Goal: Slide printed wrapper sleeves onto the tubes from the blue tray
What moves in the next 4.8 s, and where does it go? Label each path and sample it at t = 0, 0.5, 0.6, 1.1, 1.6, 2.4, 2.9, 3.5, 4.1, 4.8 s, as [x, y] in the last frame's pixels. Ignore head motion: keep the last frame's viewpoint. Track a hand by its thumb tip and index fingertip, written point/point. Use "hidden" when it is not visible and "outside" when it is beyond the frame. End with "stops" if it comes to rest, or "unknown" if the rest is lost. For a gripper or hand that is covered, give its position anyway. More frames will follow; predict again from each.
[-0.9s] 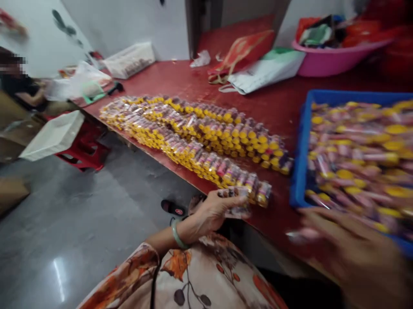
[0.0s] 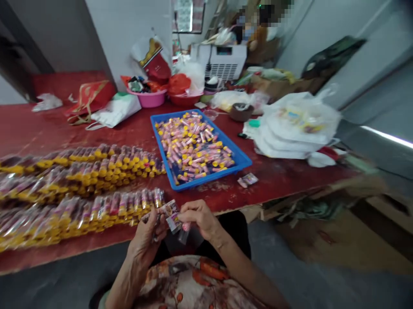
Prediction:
stack of printed wrapper sleeves: [161, 216] [175, 213] [171, 214] [174, 216] [172, 218] [186, 225] [186, 227] [129, 226] [51, 225] [134, 242]
pink tube with yellow cap: [185, 231] [219, 220] [221, 224] [211, 224] [195, 223] [201, 219] [201, 220] [146, 212] [75, 211] hidden
left hand: [162, 209]/[164, 214] [190, 210]/[182, 217] [190, 209]/[181, 217] [191, 210]/[183, 219] [190, 215]/[185, 224] [205, 226]/[197, 235] [204, 226]/[199, 233] [150, 220]/[147, 221] [82, 210]/[75, 212] [138, 234]/[148, 228]
right hand: [179, 216]/[181, 221] [218, 219]/[214, 215] [224, 226]/[220, 217] [213, 231]/[215, 221] [203, 238]/[197, 219] [211, 231]/[207, 225] [210, 233]/[206, 226] [189, 230]/[186, 222] [191, 183]/[190, 183] unknown

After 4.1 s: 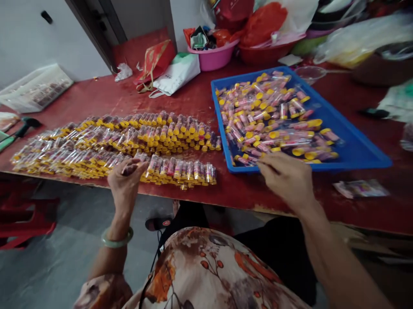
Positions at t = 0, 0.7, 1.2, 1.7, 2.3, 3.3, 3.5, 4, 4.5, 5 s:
stack of printed wrapper sleeves: [130, 168] [186, 203] [197, 208] [194, 212] [196, 194] [207, 204] [205, 203] [203, 202] [205, 204] [216, 215]
pink tube with yellow cap: hidden hidden [223, 223] [246, 225] [234, 207] [243, 214] [236, 213] [234, 218] [226, 208] [232, 209]
left hand: [148, 164]/[143, 163] [191, 198]/[198, 196] [209, 209]/[210, 201] [205, 205]/[204, 201] [206, 185]/[205, 185] [219, 193]/[216, 195] [220, 196]/[217, 197] [216, 194]/[216, 196] [224, 204]/[220, 202] [236, 225]/[235, 223]

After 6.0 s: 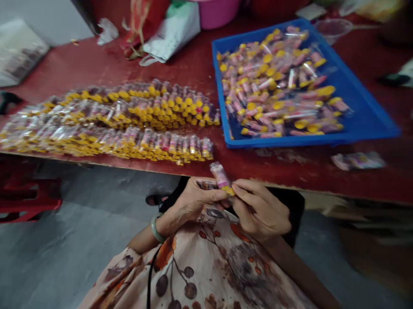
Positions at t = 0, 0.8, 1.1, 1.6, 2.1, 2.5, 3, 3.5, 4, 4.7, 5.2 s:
stack of printed wrapper sleeves: [206, 185] [131, 164] [185, 172] [205, 181] [201, 183] [200, 185] [201, 187] [201, 189] [201, 189] hidden hidden
pink tube with yellow cap: [222, 179] [145, 153] [202, 166] [224, 180] [220, 183] [221, 186] [222, 188] [222, 189] [221, 189] [180, 174] [114, 136]
left hand: [231, 193]/[230, 194] [148, 161]/[147, 169] [203, 176]/[204, 177] [227, 194]/[229, 180] [223, 195]/[228, 182] [222, 194]/[228, 188] [222, 195]/[226, 193] [222, 198]/[225, 187] [222, 199]/[225, 190] [180, 179]/[184, 177] [122, 141]/[115, 151]
right hand: [236, 196]/[232, 190] [226, 190]/[223, 188] [228, 190]/[229, 174] [225, 193]/[231, 165] [224, 196]/[225, 169] [225, 201]/[227, 173] [226, 204]/[228, 177] unknown

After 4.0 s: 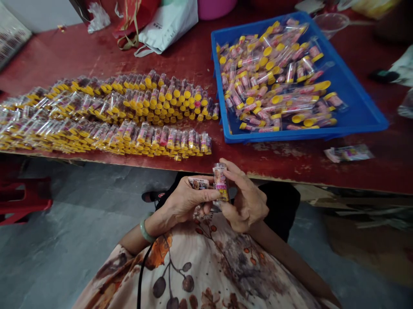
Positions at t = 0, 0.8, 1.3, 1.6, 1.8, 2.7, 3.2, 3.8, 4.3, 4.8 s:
stack of printed wrapper sleeves: [200, 184] hidden hidden [92, 164] [136, 179] [214, 166] [217, 169] [220, 174] [214, 172] [220, 176]
pink tube with yellow cap: [221, 183] [178, 169] [104, 130] hidden hidden hidden hidden hidden hidden hidden
pink tube with yellow cap: hidden hidden hidden hidden hidden [251, 180] [254, 200] [250, 197] [266, 198] [263, 196]
left hand: [222, 193]/[224, 183] [179, 173]/[182, 172] [113, 136]/[106, 147] [105, 146]/[111, 151] [141, 169]/[142, 166] [234, 170]/[224, 167] [235, 174]/[226, 168] [238, 176]/[231, 171] [232, 168]/[222, 166] [239, 172]/[229, 176]
right hand: [224, 199]/[227, 172] [219, 193]/[225, 166] [239, 176]/[236, 167] [255, 103]/[264, 111] [246, 108]/[258, 110] [261, 174]/[258, 170] [248, 207]/[242, 198] [239, 185]/[240, 190] [269, 203]/[269, 196] [260, 201]/[270, 194]

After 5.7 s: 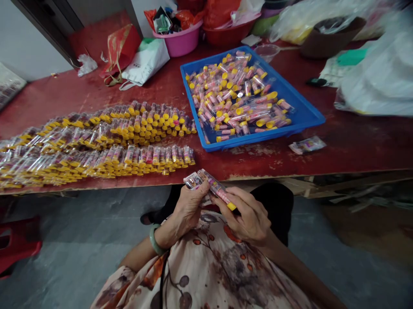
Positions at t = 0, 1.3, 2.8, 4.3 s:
pink tube with yellow cap: [223, 195] [215, 186] [214, 186] [70, 157]
left hand: [210, 181]/[207, 183] [217, 187]/[216, 188] [217, 192]/[217, 193] [76, 163]/[69, 166]
right hand: [221, 205]/[223, 196] [226, 201]/[221, 195] [224, 197]/[222, 191] [216, 190]/[215, 189]

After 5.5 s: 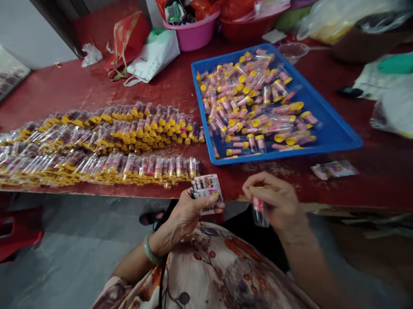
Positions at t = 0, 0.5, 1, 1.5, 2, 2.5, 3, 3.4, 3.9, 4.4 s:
stack of printed wrapper sleeves: [206, 191] [213, 195] [210, 192] [213, 191] [214, 195] [214, 197] [210, 196] [210, 196] [212, 197] [208, 199]
pink tube with yellow cap: [259, 209] [242, 207] [251, 215] [270, 219] [272, 226] [265, 226] [254, 223] [247, 220] [238, 221] [234, 217]
left hand: [219, 196]/[215, 194] [228, 200]/[226, 194] [228, 198]/[223, 191] [231, 193]/[223, 191] [234, 196]/[223, 193] [230, 196]/[223, 195] [227, 197]/[219, 193] [227, 197]/[222, 193] [231, 205]/[223, 195] [233, 208]/[223, 200]
right hand: [251, 186]/[248, 184] [226, 195]/[225, 199] [257, 211]/[252, 203] [275, 226]/[276, 218] [276, 232]/[279, 226] [267, 233]/[274, 226] [253, 229]/[261, 224] [239, 228]/[250, 224] [244, 237]/[241, 218] [234, 235]/[238, 227]

